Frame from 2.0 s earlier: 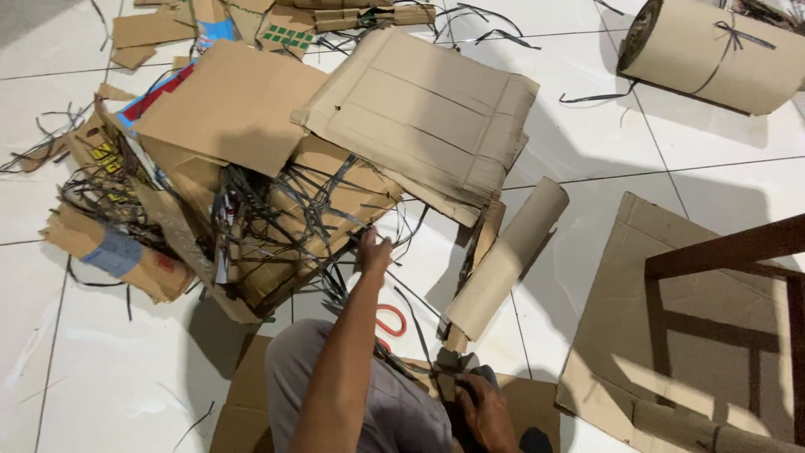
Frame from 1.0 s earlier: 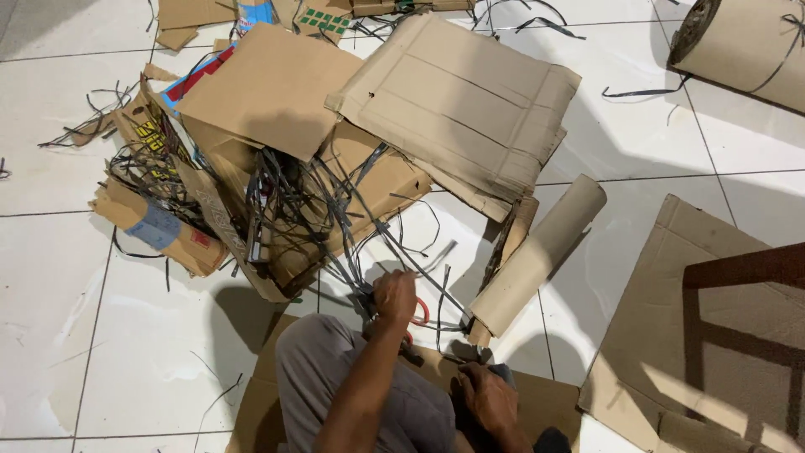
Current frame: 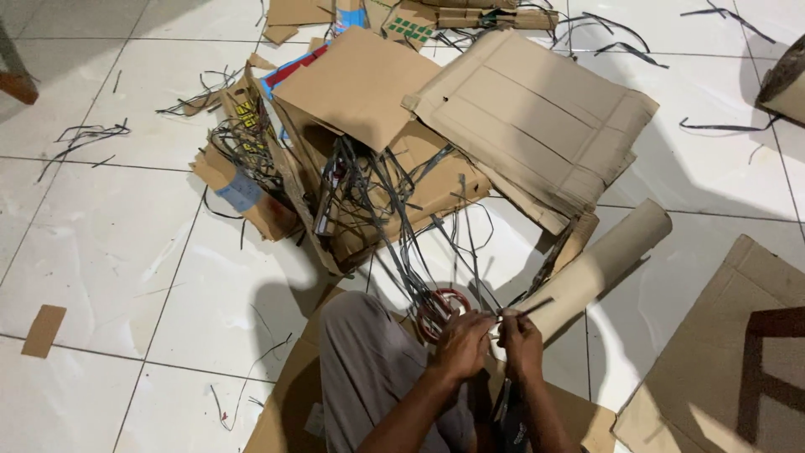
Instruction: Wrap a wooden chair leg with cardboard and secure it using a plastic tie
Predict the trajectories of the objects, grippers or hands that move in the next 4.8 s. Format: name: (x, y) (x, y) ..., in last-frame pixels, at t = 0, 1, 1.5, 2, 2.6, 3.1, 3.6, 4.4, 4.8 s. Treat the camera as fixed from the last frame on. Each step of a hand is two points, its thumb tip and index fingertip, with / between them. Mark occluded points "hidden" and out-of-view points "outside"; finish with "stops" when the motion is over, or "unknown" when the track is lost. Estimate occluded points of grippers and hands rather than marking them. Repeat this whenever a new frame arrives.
tangled bunch of black plastic ties: (400, 233) (394, 200) (406, 220) (406, 220) (406, 220) (406, 220) (406, 220) hidden hidden
single black plastic tie: (506, 315) (502, 326) (512, 319) (532, 392) (626, 394) outside outside outside outside
left hand: (483, 335)/(494, 320) (423, 241)/(417, 221) (507, 334)/(508, 335) (503, 431)/(499, 425) (632, 410)/(624, 398) (690, 444)/(689, 447) outside outside outside
right hand: (508, 314)/(497, 317) (508, 358)/(524, 346) (522, 331)/(517, 328) (564, 341)/(568, 324) (631, 403)/(628, 393) outside outside outside outside

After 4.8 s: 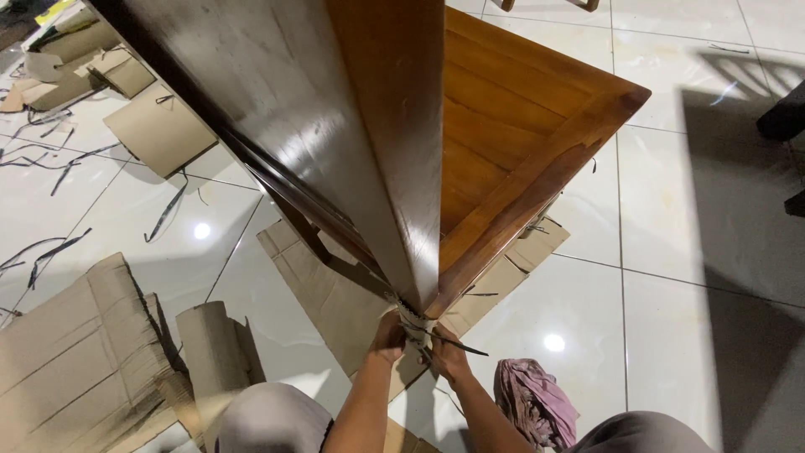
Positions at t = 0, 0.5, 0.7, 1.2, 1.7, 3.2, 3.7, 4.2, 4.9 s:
single black plastic tie: (421, 346) (406, 342) (405, 333) (411, 330) (412, 335) (413, 350) (418, 353) (414, 355) (423, 350)
left hand: (408, 310)/(417, 311) (378, 314)/(383, 313) (372, 316)/(375, 315) (402, 332)/(402, 326) (396, 333)/(397, 331) (408, 365)/(409, 357) (416, 375)/(422, 369) (413, 369)/(417, 369) (417, 354)/(420, 351)
right hand: (433, 331)/(426, 334) (423, 336)/(421, 328) (426, 335)/(425, 329) (424, 348)/(423, 330) (427, 353)/(426, 337) (413, 347)/(412, 341) (420, 349)/(417, 349) (424, 367)/(421, 358) (428, 360)/(432, 356)

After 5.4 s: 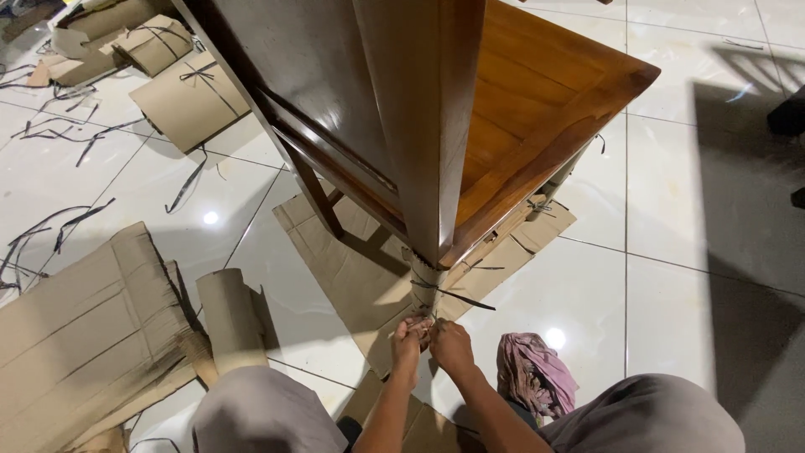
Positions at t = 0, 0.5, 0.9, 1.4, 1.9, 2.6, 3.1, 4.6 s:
left hand: (419, 327)/(427, 322) (422, 330)/(418, 320) (403, 312)/(400, 314) (398, 304)/(407, 310) (395, 303)/(400, 307) (425, 322)/(427, 329) (435, 326)/(435, 334) (431, 313)/(432, 321)
right hand: (433, 335)/(435, 334) (436, 328)/(436, 327) (447, 321)/(451, 314) (447, 333)/(440, 323) (442, 327)/(434, 330) (437, 338)/(429, 338) (437, 322)/(441, 317) (433, 321)/(441, 316)

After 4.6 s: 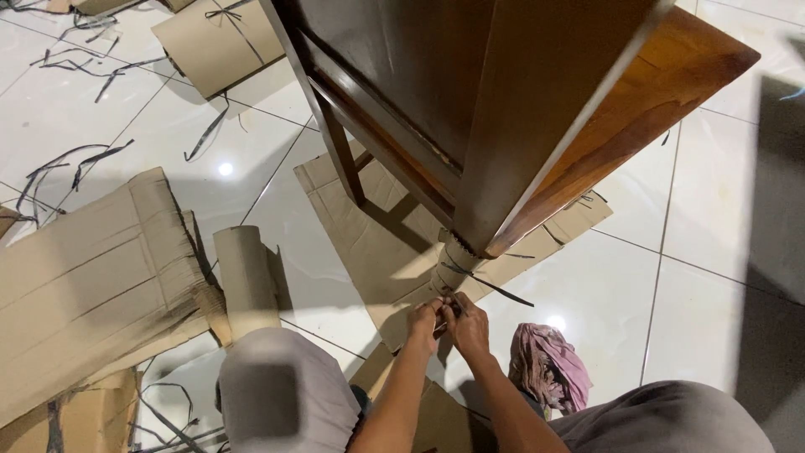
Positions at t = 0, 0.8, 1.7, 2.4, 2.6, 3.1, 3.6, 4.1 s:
single black plastic tie: (444, 306) (445, 302) (444, 303) (444, 300) (444, 297) (442, 294) (445, 293) (445, 288)
left hand: (441, 297)/(442, 305) (441, 297)/(437, 303) (438, 303)/(438, 307) (425, 298)/(434, 300) (423, 295)/(432, 294) (422, 293)/(426, 288) (427, 281)/(428, 284) (420, 255)/(417, 253)
right hand: (444, 307)/(452, 302) (445, 306)/(452, 302) (443, 305)/(452, 304) (452, 304)/(455, 303) (455, 306)/(458, 303) (451, 308)/(454, 310) (454, 314)/(454, 318) (480, 297)/(479, 296)

